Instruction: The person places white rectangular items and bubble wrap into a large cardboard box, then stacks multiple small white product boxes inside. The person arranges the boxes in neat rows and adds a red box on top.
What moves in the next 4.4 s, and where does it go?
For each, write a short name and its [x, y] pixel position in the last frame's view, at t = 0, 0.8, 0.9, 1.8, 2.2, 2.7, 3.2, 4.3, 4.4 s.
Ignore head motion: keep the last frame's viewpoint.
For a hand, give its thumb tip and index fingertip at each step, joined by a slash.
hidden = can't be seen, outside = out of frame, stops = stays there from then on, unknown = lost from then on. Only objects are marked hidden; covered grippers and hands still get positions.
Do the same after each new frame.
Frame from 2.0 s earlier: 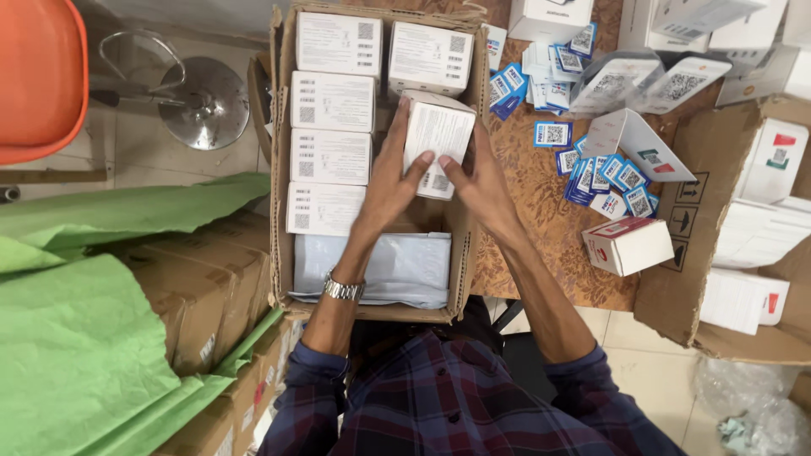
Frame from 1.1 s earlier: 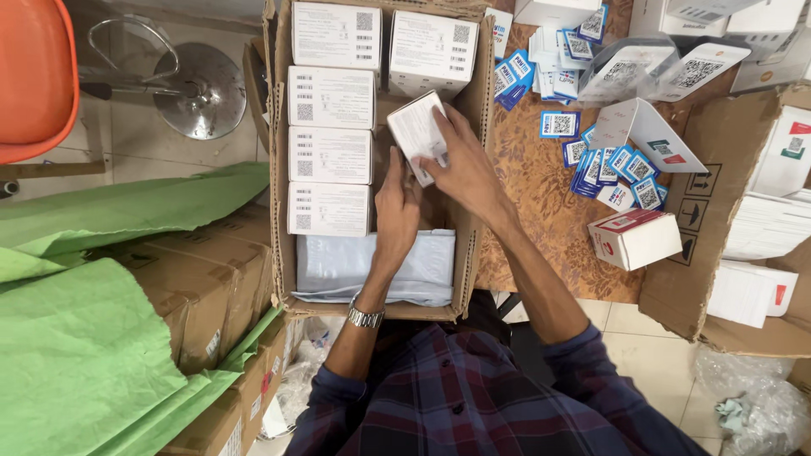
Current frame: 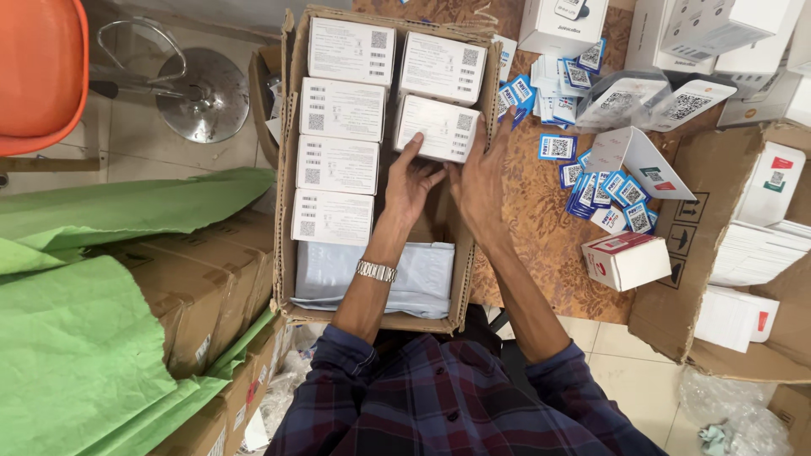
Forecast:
white JioVoiceBox product box: [437, 129] [431, 124] [430, 124] [428, 118] [429, 116] [429, 116] [428, 113] [423, 124] [421, 122]
white JioVoiceBox product box: [563, 24] [563, 24] [563, 24] [563, 24] [563, 24] [563, 24] outside [597, 230] [595, 232]
left hand: [415, 139]/[422, 137] [416, 145]/[381, 152] [417, 146]/[379, 151] [407, 142]/[410, 132] [411, 141]/[412, 133] [410, 141]/[410, 136] [406, 136]/[407, 130] [399, 146]/[411, 137] [398, 145]/[410, 136]
right hand: [454, 163]/[484, 115] [450, 130]/[471, 114] [443, 137]/[463, 121] [448, 142]/[476, 105] [521, 91]/[566, 69] [537, 34]/outside outside [527, 233]/[595, 202] [524, 224]/[590, 199]

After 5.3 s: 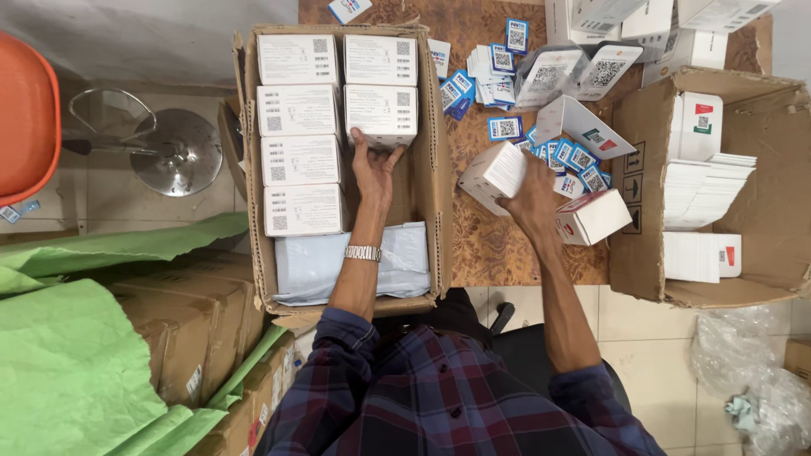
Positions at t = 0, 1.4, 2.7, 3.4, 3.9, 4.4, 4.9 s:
white JioVoiceBox product box: [494, 177] [358, 152] [382, 154] [392, 137] [384, 143] [381, 157] [381, 157]
white JioVoiceBox product box: [606, 14] [606, 14] [606, 14] outside [605, 36] [440, 204] [400, 206]
left hand: [354, 133]/[366, 128] [347, 180]/[361, 159] [339, 181]/[360, 174] [345, 161]/[372, 153] [346, 167]/[368, 158] [346, 178]/[369, 176] [355, 189]/[367, 179]
right hand: [495, 207]/[526, 150] [394, 174]/[374, 120] [432, 187]/[452, 154] outside [660, 52]/[629, 41] [480, 241]/[487, 158] [433, 243]/[429, 176]

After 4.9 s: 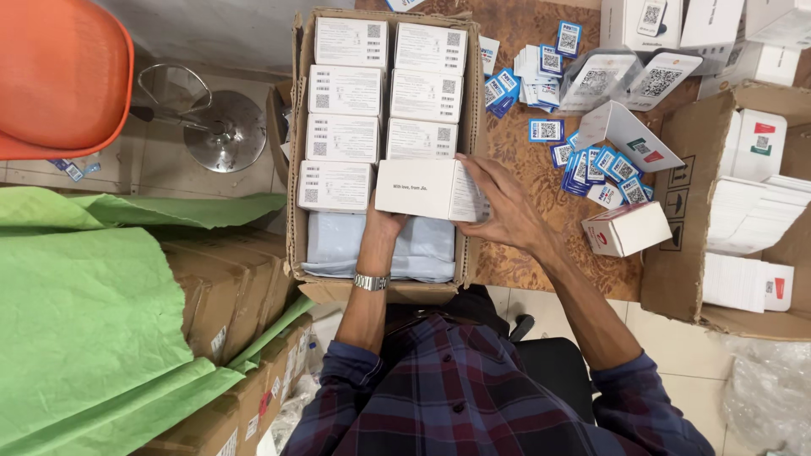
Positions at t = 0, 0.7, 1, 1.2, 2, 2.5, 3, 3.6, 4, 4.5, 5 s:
white JioVoiceBox product box: [431, 190] [415, 193] [409, 193] [414, 188] [405, 188] stops
white JioVoiceBox product box: [779, 22] [779, 22] [779, 22] [779, 22] [779, 22] [779, 22] [779, 22] [779, 22] [779, 22] [810, 15] [745, 14]
left hand: [387, 174]/[400, 166] [373, 213]/[393, 203] [384, 212]/[402, 208] [397, 220]/[408, 216] [335, 201]/[309, 177] [336, 197]/[304, 170] [339, 200]/[308, 173] [382, 193]/[367, 159] [492, 176]/[490, 130] [483, 174]/[495, 112] [605, 101]/[570, 80]
right hand: [461, 226]/[464, 157] [438, 233]/[431, 161] [423, 230]/[415, 164] [416, 218]/[399, 173] [423, 199]/[462, 178] [431, 155]/[455, 148] [422, 184]/[445, 159] [488, 217]/[485, 192] [678, 165]/[681, 139] [768, 22]/outside [730, 78]/[794, 15]

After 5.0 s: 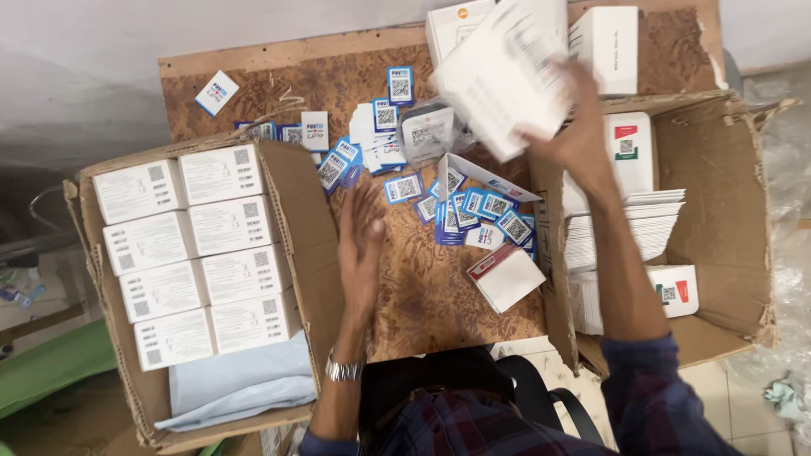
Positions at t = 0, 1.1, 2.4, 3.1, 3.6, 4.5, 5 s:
white JioVoiceBox product box: [504, 76] [385, 282] [266, 376] [254, 360] [250, 351] [133, 305] [100, 264]
white JioVoiceBox product box: hidden [555, 33] [412, 413] [451, 346] [439, 252] stops
left hand: [371, 224]/[353, 190] [356, 296]/[340, 279] [242, 395]/[231, 363] [229, 392]/[224, 363] [214, 387]/[239, 346] [111, 364]/[84, 336] [92, 322]/[78, 293]
right hand: [517, 143]/[553, 66] [521, 59]/outside [406, 323]/[407, 307] [439, 381]/[490, 342] [325, 363]/[348, 299] [192, 299]/[207, 255] [173, 290]/[200, 259]

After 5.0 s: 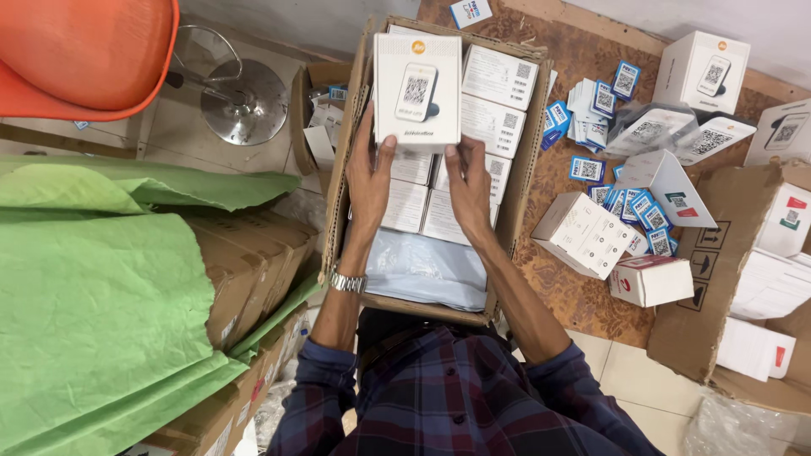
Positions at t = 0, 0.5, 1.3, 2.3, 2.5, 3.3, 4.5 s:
white JioVoiceBox product box: [417, 90] [429, 52] [417, 58] stops
white JioVoiceBox product box: [583, 236] [583, 236] [587, 233] [424, 209] [428, 209] [471, 179] [408, 159]
left hand: [395, 137]/[371, 106] [395, 84]/[387, 50] [473, 196]/[484, 169] [405, 239]/[385, 204] [409, 252]/[384, 213] [446, 177]/[418, 149] [384, 201]/[363, 177]
right hand: [449, 147]/[458, 134] [453, 111]/[464, 86] [571, 258]/[624, 209] [471, 240]/[470, 205] [452, 239]/[466, 196] [499, 209]/[534, 187] [441, 189]/[454, 157]

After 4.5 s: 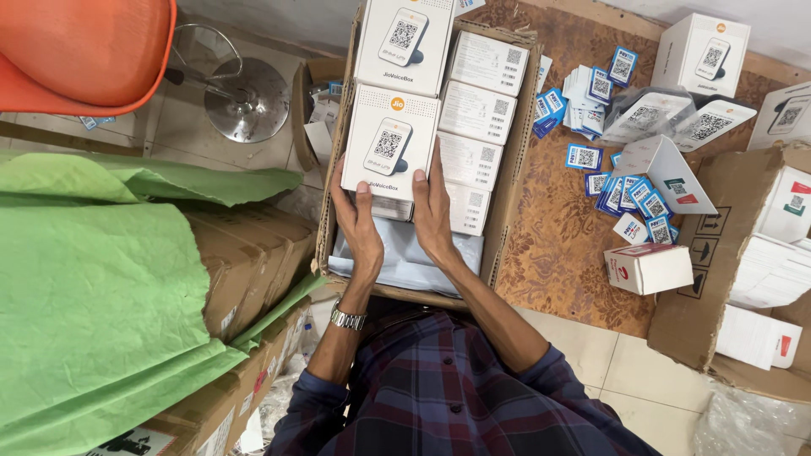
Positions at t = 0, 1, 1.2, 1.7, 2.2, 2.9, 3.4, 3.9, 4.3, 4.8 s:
white JioVoiceBox product box: [390, 143] [377, 136] stops
white JioVoiceBox product box: [783, 118] [783, 118] [783, 118] [783, 118] outside [793, 72] outside outside [641, 222] [603, 232]
white JioVoiceBox product box: [703, 56] [703, 56] [703, 56] [703, 56] [703, 56] [741, 51] outside [627, 210] [625, 239] [621, 274]
left hand: [361, 183]/[343, 161] [344, 93]/[356, 83] [348, 91]/[352, 94] [525, 114]/[534, 77] [709, 138]/[707, 110] [745, 40]/[717, 53] outside/[751, 5] [590, 201]/[555, 175] [565, 249]/[552, 206] [559, 249]/[581, 197]
right hand: [420, 172]/[435, 140] [411, 111]/[432, 83] [413, 107]/[434, 85] [660, 154]/[676, 130] outside [777, 99]/outside [799, 84]/outside outside [643, 269]/[706, 228] [598, 275]/[664, 240]

